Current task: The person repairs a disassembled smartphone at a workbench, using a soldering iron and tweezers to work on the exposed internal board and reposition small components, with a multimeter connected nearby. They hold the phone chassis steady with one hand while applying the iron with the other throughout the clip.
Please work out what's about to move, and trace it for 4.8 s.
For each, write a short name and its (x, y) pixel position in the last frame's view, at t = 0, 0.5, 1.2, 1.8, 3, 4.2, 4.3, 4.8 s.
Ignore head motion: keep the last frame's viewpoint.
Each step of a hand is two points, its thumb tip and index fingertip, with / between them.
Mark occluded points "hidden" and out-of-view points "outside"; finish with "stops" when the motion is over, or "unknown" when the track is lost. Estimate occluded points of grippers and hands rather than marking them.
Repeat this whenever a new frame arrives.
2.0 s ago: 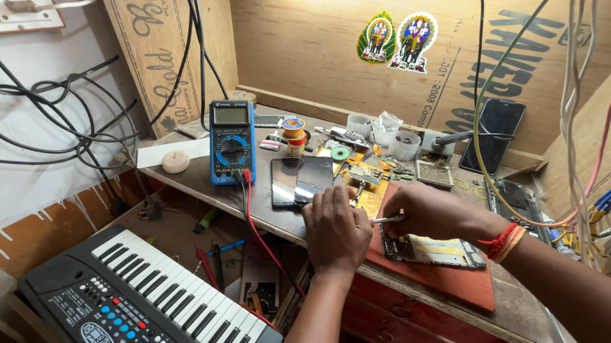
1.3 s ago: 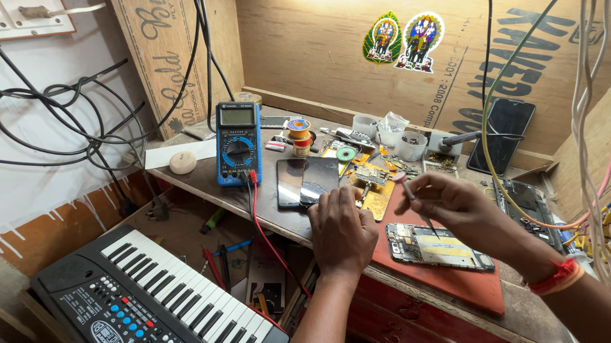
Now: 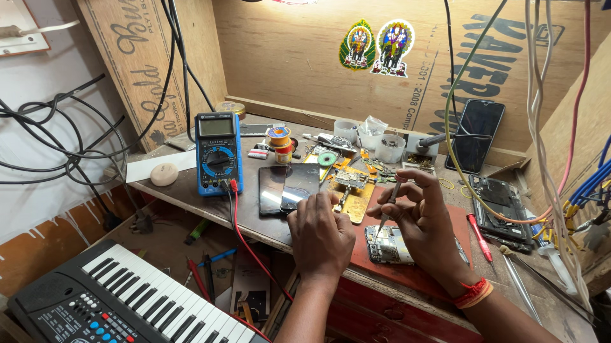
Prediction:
right hand: (391, 208)/(398, 174) (385, 210)/(397, 177) (382, 219)/(388, 181) (383, 216)/(384, 180) (376, 212)/(390, 176) (378, 208)/(387, 173) (383, 207)/(387, 173) (376, 211)/(389, 174)

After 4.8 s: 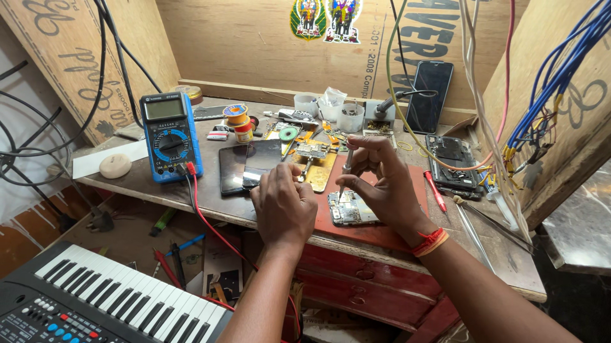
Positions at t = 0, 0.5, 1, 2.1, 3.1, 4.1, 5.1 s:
silver precision screwdriver: (347, 170) (346, 168) (351, 170) (352, 170) (405, 156) (365, 155) (398, 176)
left hand: (299, 183)/(295, 171) (301, 182)/(297, 172) (302, 183)/(298, 172) (303, 183)/(299, 172) (301, 185)/(299, 180) stops
right hand: (341, 179)/(350, 141) (345, 179)/(350, 143) (342, 178)/(354, 140) (349, 178)/(359, 140) (393, 157)/(394, 154) (368, 166)/(372, 161) (386, 182)/(389, 185)

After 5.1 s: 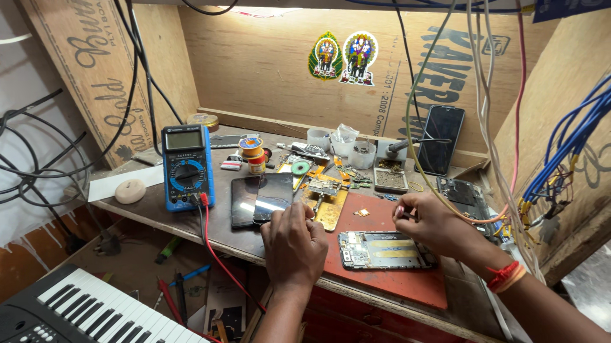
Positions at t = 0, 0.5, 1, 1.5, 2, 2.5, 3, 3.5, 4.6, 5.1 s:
silver precision screwdriver: (408, 215) (432, 255) (478, 287) (475, 288) (471, 286) (473, 298) (471, 300) (472, 300) (391, 204) (377, 231)
right hand: (395, 221)/(399, 224) (421, 258)/(422, 248) (464, 290)/(468, 281) (461, 292)/(462, 281) (458, 287)/(457, 274) (466, 293)/(461, 279) (465, 295)/(460, 278) (461, 294)/(457, 276) (389, 208)/(391, 206) (375, 238)/(367, 236)

